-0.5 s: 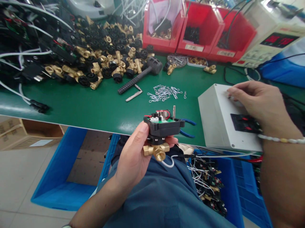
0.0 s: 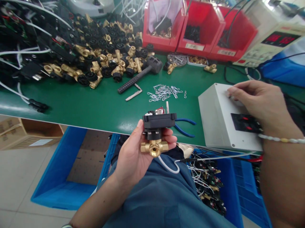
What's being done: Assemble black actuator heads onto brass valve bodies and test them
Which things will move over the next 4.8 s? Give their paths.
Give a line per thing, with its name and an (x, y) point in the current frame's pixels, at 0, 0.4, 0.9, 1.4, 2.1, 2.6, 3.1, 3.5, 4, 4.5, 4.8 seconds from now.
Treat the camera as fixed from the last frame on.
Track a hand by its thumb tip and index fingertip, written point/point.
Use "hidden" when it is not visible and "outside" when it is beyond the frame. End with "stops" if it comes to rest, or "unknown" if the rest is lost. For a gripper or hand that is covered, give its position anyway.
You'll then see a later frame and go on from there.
black actuator assembled on brass valve: (157, 130) (158, 130) (143, 135) (142, 137) (170, 132) (167, 133) (164, 135) (164, 135) (163, 135) (152, 128) (136, 118)
test cable with black connector: (189, 160) (189, 160) (189, 160) (189, 160) (189, 160) (189, 160) (189, 160) (189, 160) (189, 160) (189, 160) (182, 156)
left hand: (142, 120)/(165, 124) (141, 119)/(164, 124) (150, 127)/(162, 130) (149, 127)/(163, 134) (158, 131)/(156, 117) (162, 134)/(150, 113) (154, 122)/(159, 121) (155, 121)/(159, 121) (152, 121)/(160, 122) (148, 117)/(142, 112) (126, 106)/(123, 106)

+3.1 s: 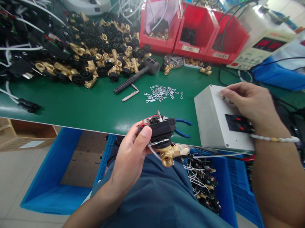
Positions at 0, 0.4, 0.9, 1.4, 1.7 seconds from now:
black actuator assembled on brass valve: (161, 136) (160, 136) (160, 136) (148, 128) (132, 119)
test cable with black connector: (189, 156) (189, 156) (189, 156) (189, 156) (178, 156)
left hand: (151, 123)/(155, 121) (151, 122)/(155, 122) (148, 122)/(156, 122) (145, 118)/(139, 112) (122, 107)/(120, 106)

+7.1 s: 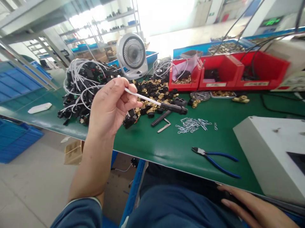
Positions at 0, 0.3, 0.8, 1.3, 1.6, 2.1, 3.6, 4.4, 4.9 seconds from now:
black actuator head with white cable: (130, 119) (181, 152) (186, 140) (186, 139) (186, 139) (186, 139) (186, 139) (203, 160) (211, 170)
blue-handled cutting pliers: (214, 159) (214, 159) (214, 159) (214, 159) (214, 159) (214, 159) (214, 159) (214, 159) (216, 151)
test cable with black connector: (231, 198) (267, 214) outside outside (291, 220) (273, 213) (234, 196) hidden hidden
left hand: (120, 82)/(129, 86) (165, 97)/(170, 110) (179, 183)/(189, 189) (236, 223)/(239, 208) (232, 204)/(241, 200) (234, 204)/(237, 206) (159, 169)/(159, 153) (203, 176)/(197, 148) (212, 191)/(205, 156)
right hand: (222, 200)/(214, 189) (241, 200)/(227, 189) (249, 214)/(237, 200) (251, 218)/(249, 210) (279, 215)/(266, 197) (276, 216)/(256, 199) (301, 127)/(290, 124) (243, 170)/(236, 161) (222, 161)/(215, 153)

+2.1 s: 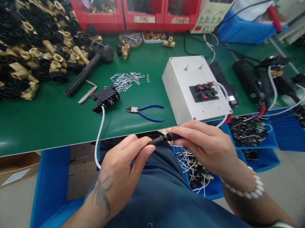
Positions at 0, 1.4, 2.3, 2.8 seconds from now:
black actuator head with white cable: (106, 98) (106, 98) (114, 117) (114, 127)
blue-handled cutting pliers: (144, 111) (144, 111) (144, 111) (147, 102)
test cable with black connector: (175, 136) (160, 134) hidden hidden
left hand: (151, 145)/(154, 144) (90, 145)/(84, 127) (125, 133)/(103, 105) (130, 144)/(106, 111)
right hand: (175, 138)/(166, 132) (200, 54)/(195, 55) (160, 111)/(155, 105) (151, 110)/(149, 105)

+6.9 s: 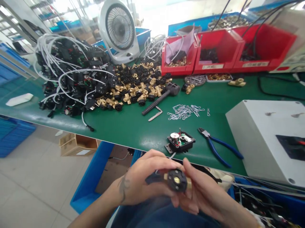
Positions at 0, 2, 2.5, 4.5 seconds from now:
brass valve body with black collar: (177, 181) (186, 162) (180, 160) (189, 164)
right hand: (185, 157)/(165, 179) (196, 175)/(183, 157) (206, 155)/(204, 145) unknown

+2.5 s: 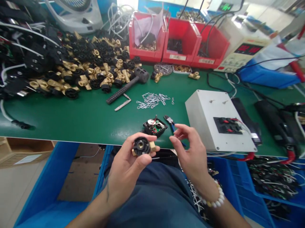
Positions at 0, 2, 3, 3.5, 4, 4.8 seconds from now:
brass valve body with black collar: (143, 147) (151, 150) (152, 154) (153, 148) (152, 154) (154, 156)
blue-handled cutting pliers: (173, 127) hidden (186, 166) (185, 161) (188, 165) (186, 162)
left hand: (155, 152)/(155, 139) (167, 163)/(162, 136) (174, 163)/(162, 143) (175, 160)/(162, 139) (178, 165)/(163, 146) (176, 164)/(164, 151)

